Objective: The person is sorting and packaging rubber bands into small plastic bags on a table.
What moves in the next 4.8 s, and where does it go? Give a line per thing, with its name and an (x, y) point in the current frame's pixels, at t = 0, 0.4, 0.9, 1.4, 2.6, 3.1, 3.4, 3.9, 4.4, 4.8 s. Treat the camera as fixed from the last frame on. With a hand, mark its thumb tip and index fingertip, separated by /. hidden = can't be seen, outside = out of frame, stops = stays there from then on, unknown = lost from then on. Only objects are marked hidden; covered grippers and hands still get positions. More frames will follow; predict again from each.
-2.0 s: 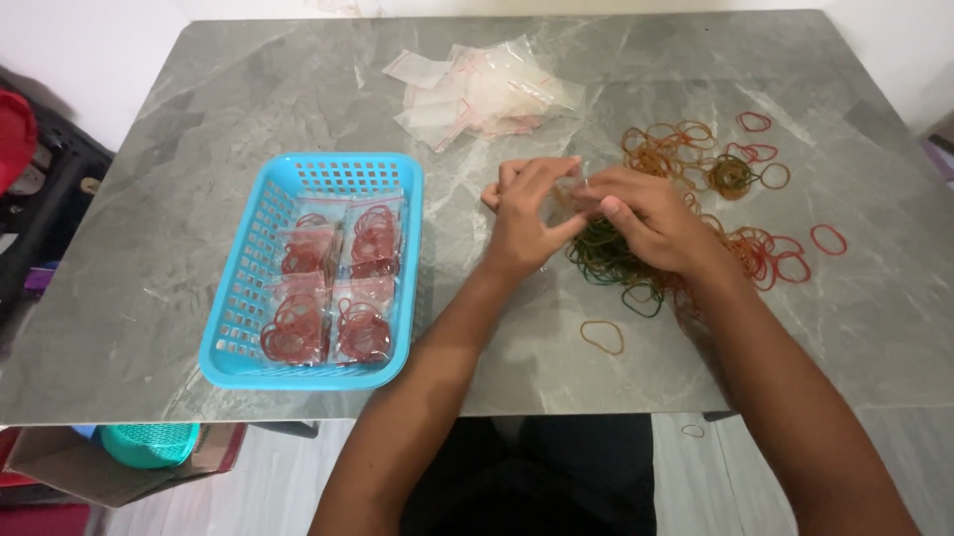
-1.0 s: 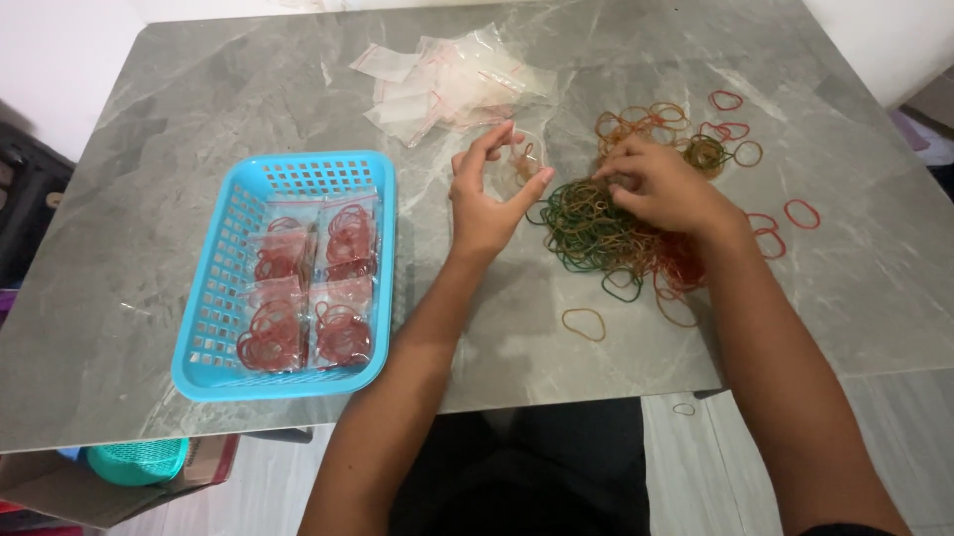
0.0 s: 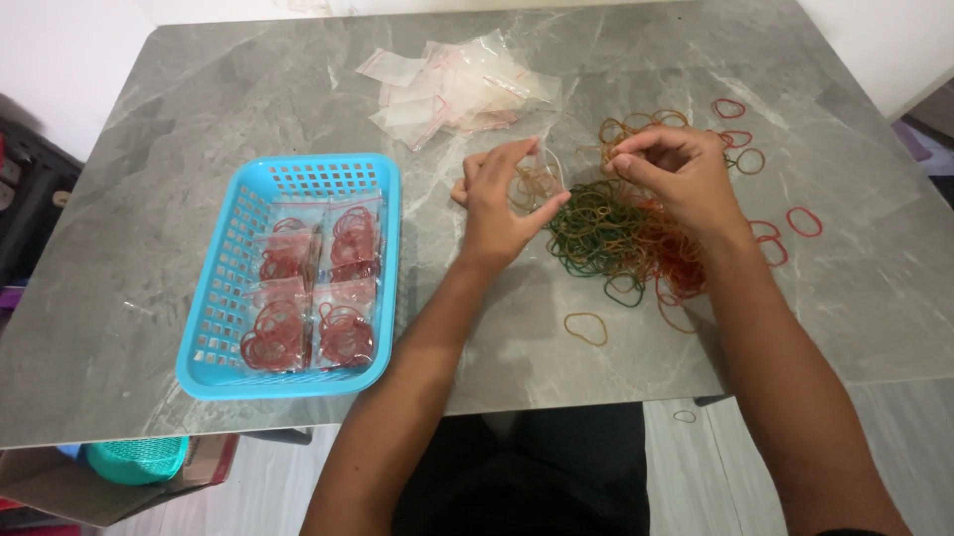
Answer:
small clear zip bag with tan rubber bands: (535, 180) (547, 184) (543, 184) (548, 187) (549, 195) (543, 191) (556, 206) (554, 209) (562, 208) (546, 204)
tan rubber band: (610, 155) (576, 161) (570, 164) (565, 167) hidden hidden hidden hidden hidden hidden
left hand: (567, 202)/(536, 144) (575, 204)/(545, 145) (574, 203)/(545, 145) (578, 207)/(550, 148) (563, 210)/(555, 155) (571, 205)/(540, 147) (543, 170)/(545, 151) (552, 173)/(559, 167) (563, 181)/(571, 174) (536, 163)/(546, 155)
right hand: (607, 161)/(611, 151) (590, 159)/(594, 148) (586, 159)/(587, 147) (578, 165)/(585, 152) (593, 172)/(550, 194) (564, 188)/(562, 181) (585, 175)/(579, 168) (592, 170)/(560, 185) (586, 179)/(565, 202) (626, 157)/(575, 186)

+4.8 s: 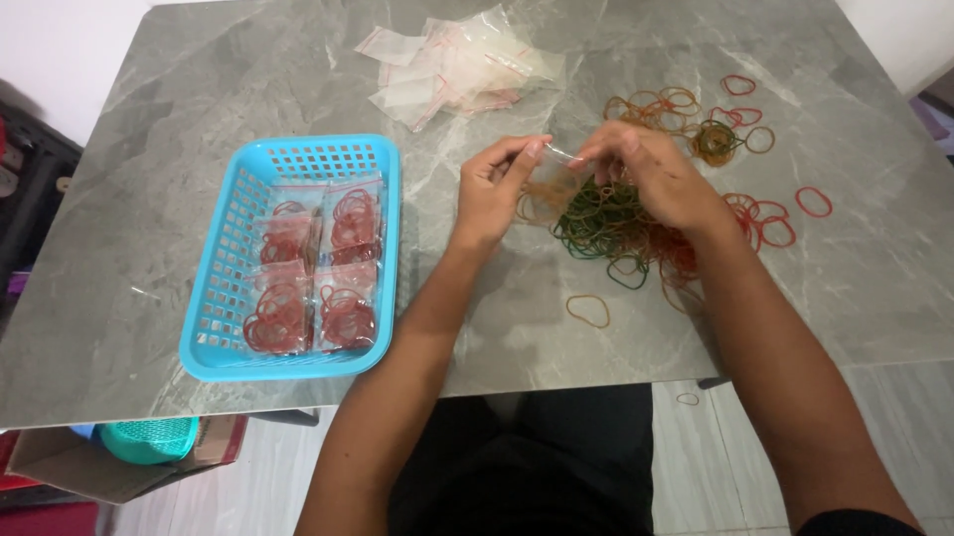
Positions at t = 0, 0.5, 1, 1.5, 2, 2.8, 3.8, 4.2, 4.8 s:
small clear zip bag with tan rubber bands: (549, 185) (539, 171) (531, 169) (538, 166) (538, 167) (539, 174) (539, 176) (545, 179) (536, 172)
tan rubber band: hidden hidden hidden hidden (615, 164) (592, 141) hidden hidden hidden
left hand: (538, 142)/(548, 134) (565, 185)/(528, 112) (567, 179)/(534, 118) (566, 178)/(516, 140) (570, 180)/(521, 143) (576, 180)/(532, 145) (571, 182)/(536, 147) (569, 193)/(550, 152) (570, 189)/(536, 133)
right hand: (630, 134)/(578, 165) (594, 153)/(550, 162) (636, 120)/(588, 127) (600, 172)/(606, 168) (612, 154)/(617, 145) (606, 129)/(611, 121) (580, 152)/(563, 158) (571, 166)/(544, 195) (553, 186)/(549, 173)

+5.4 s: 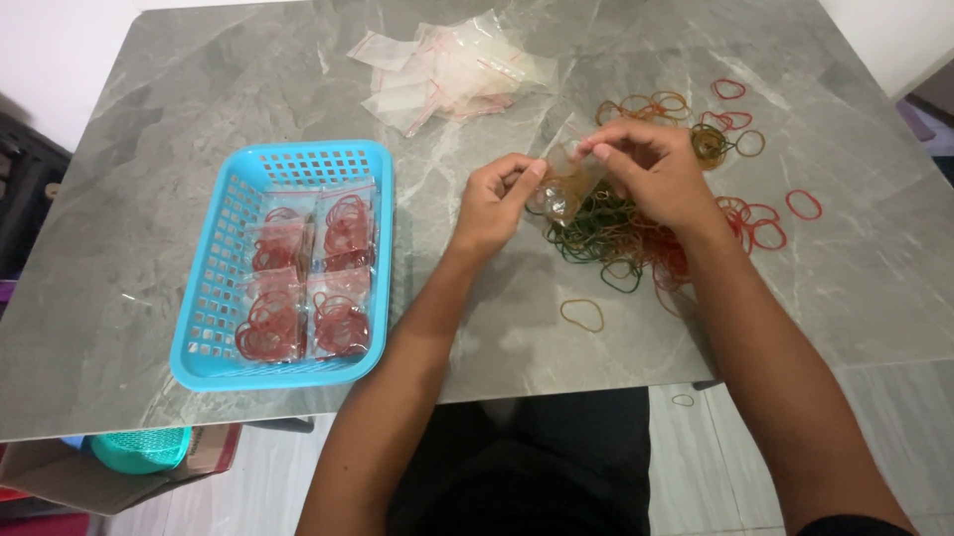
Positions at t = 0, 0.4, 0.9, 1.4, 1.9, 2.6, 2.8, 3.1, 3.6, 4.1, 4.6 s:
small clear zip bag with tan rubber bands: (563, 176) (568, 169) (551, 198) (543, 186) (535, 175) (531, 173) (534, 175) (536, 177) stops
tan rubber band: hidden hidden hidden hidden hidden hidden hidden hidden hidden (632, 159) (612, 148)
left hand: (541, 163)/(555, 170) (546, 159)/(559, 167) (551, 167)/(553, 159) (534, 154)/(535, 150) (568, 195)/(524, 133) (558, 182)/(526, 131) (562, 186)/(524, 135) (563, 189)/(529, 133) (562, 189)/(529, 134) (560, 189)/(530, 132) (568, 199)/(532, 131)
right hand: (595, 147)/(585, 143) (600, 144)/(592, 139) (570, 173)/(562, 168) (564, 165)/(562, 155) (574, 156)/(579, 204) (610, 140)/(586, 134) (626, 168)/(624, 163) (649, 173)/(647, 167) (633, 177)/(636, 176) (643, 151)/(642, 156) (614, 126)/(617, 126)

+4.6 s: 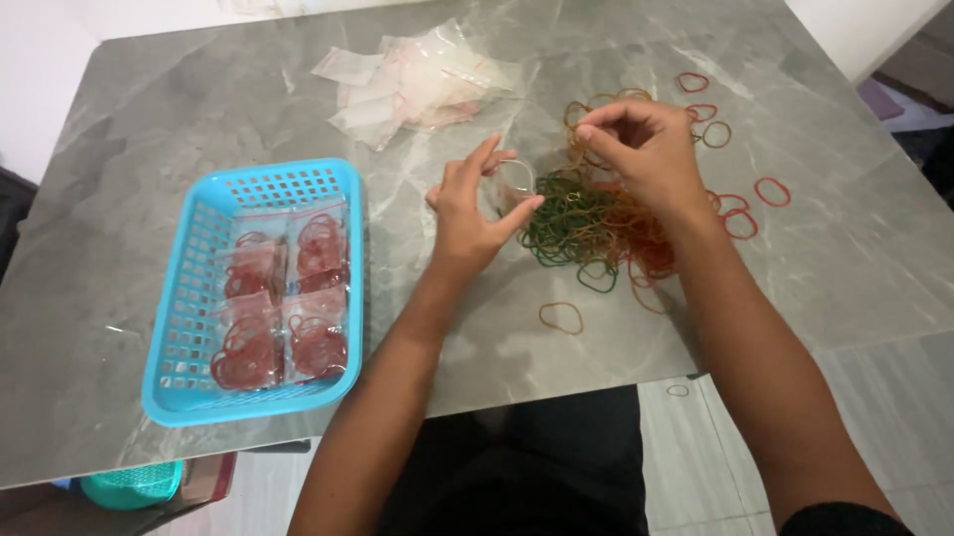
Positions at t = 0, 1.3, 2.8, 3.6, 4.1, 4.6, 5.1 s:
small clear zip bag with tan rubber bands: (511, 185) (517, 188) (513, 198) (511, 194) (517, 187) (514, 194) (514, 207)
left hand: (540, 203)/(498, 138) (551, 210)/(498, 127) (517, 170)/(512, 161) (507, 171)/(503, 164) (500, 160)/(503, 156) (513, 172)/(510, 167) (492, 169)/(497, 167)
right hand: (579, 129)/(582, 128) (542, 159)/(530, 147) (516, 169)/(517, 157) (523, 163)/(524, 159) (530, 159)/(533, 149) (514, 170)/(514, 164) (523, 153)/(516, 164)

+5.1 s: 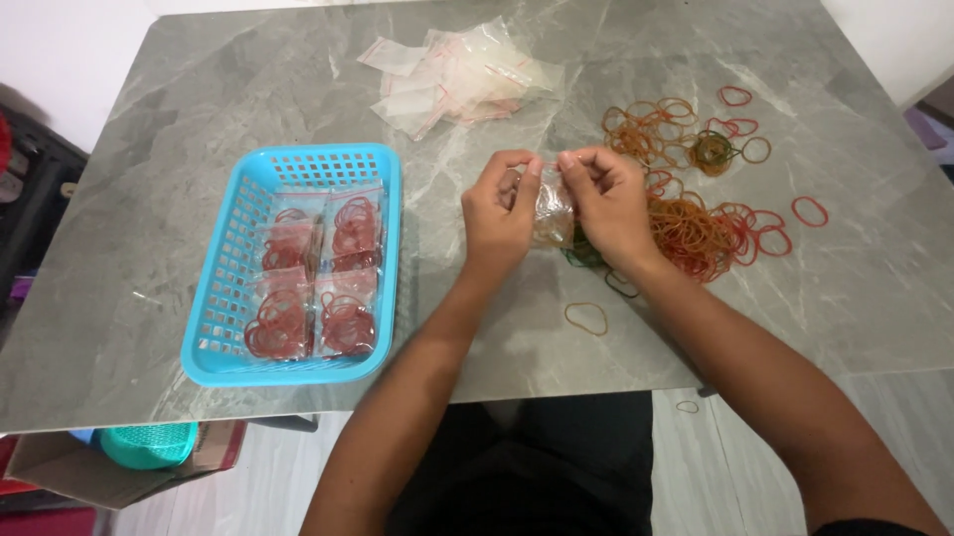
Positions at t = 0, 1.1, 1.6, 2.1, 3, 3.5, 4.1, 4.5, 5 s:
small clear zip bag with tan rubber bands: (550, 204) (358, 241) (329, 249) (339, 253) (347, 259) (355, 260) (356, 259) (353, 256) (348, 251)
left hand: (533, 164)/(538, 163) (320, 243)/(290, 197) (288, 259)/(269, 206) (288, 278)/(290, 236) (339, 289)/(317, 268) (329, 281)/(323, 276) (329, 277)/(324, 263) (376, 266)/(356, 242) (516, 242)/(517, 227)
right hand: (564, 151)/(555, 162) (338, 191)/(342, 203) (314, 215)/(313, 207) (320, 220)/(321, 210) (334, 274)/(326, 247) (337, 285)/(337, 242) (334, 286)/(334, 250) (373, 259)/(362, 217) (516, 220)/(513, 194)

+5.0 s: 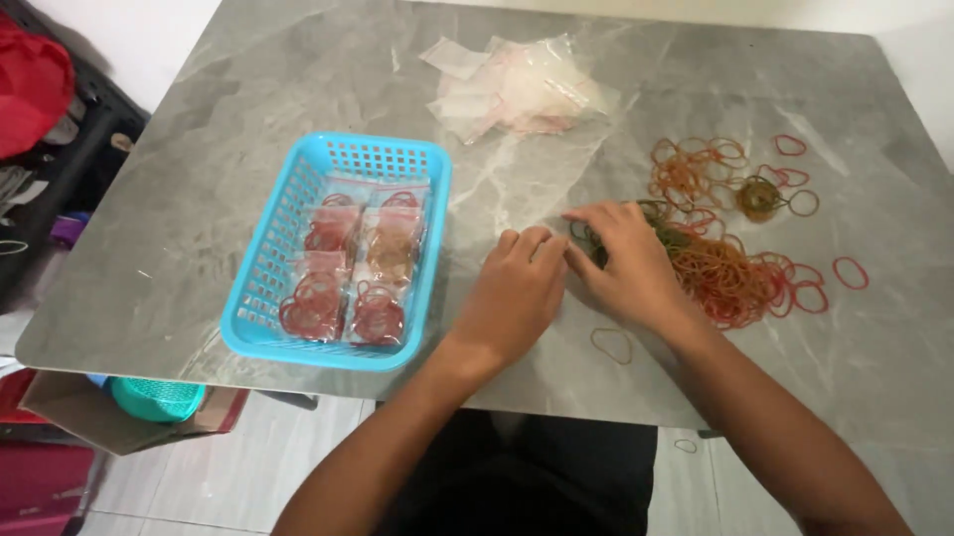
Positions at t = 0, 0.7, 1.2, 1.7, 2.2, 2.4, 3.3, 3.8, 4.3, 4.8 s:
empty small clear zip bag: hidden hidden hidden (548, 127) (565, 112) (588, 121) (594, 208) (591, 216) (595, 215) (588, 216)
left hand: (563, 267)/(566, 252) (533, 154)/(529, 135) (532, 142)/(530, 133) (536, 140)/(535, 135) (536, 138)/(530, 136) (544, 140)/(543, 130) (615, 249)/(610, 176) (610, 240)/(616, 189) (609, 246)/(615, 181) (600, 243)/(607, 185)
right hand: (565, 244)/(565, 219) (559, 150)/(556, 132) (545, 133)/(547, 131) (550, 130)/(550, 133) (584, 120)/(579, 120) (607, 125)/(600, 125) (617, 211)/(609, 208) (617, 218)/(615, 215) (626, 221)/(612, 217) (610, 232)/(595, 235)

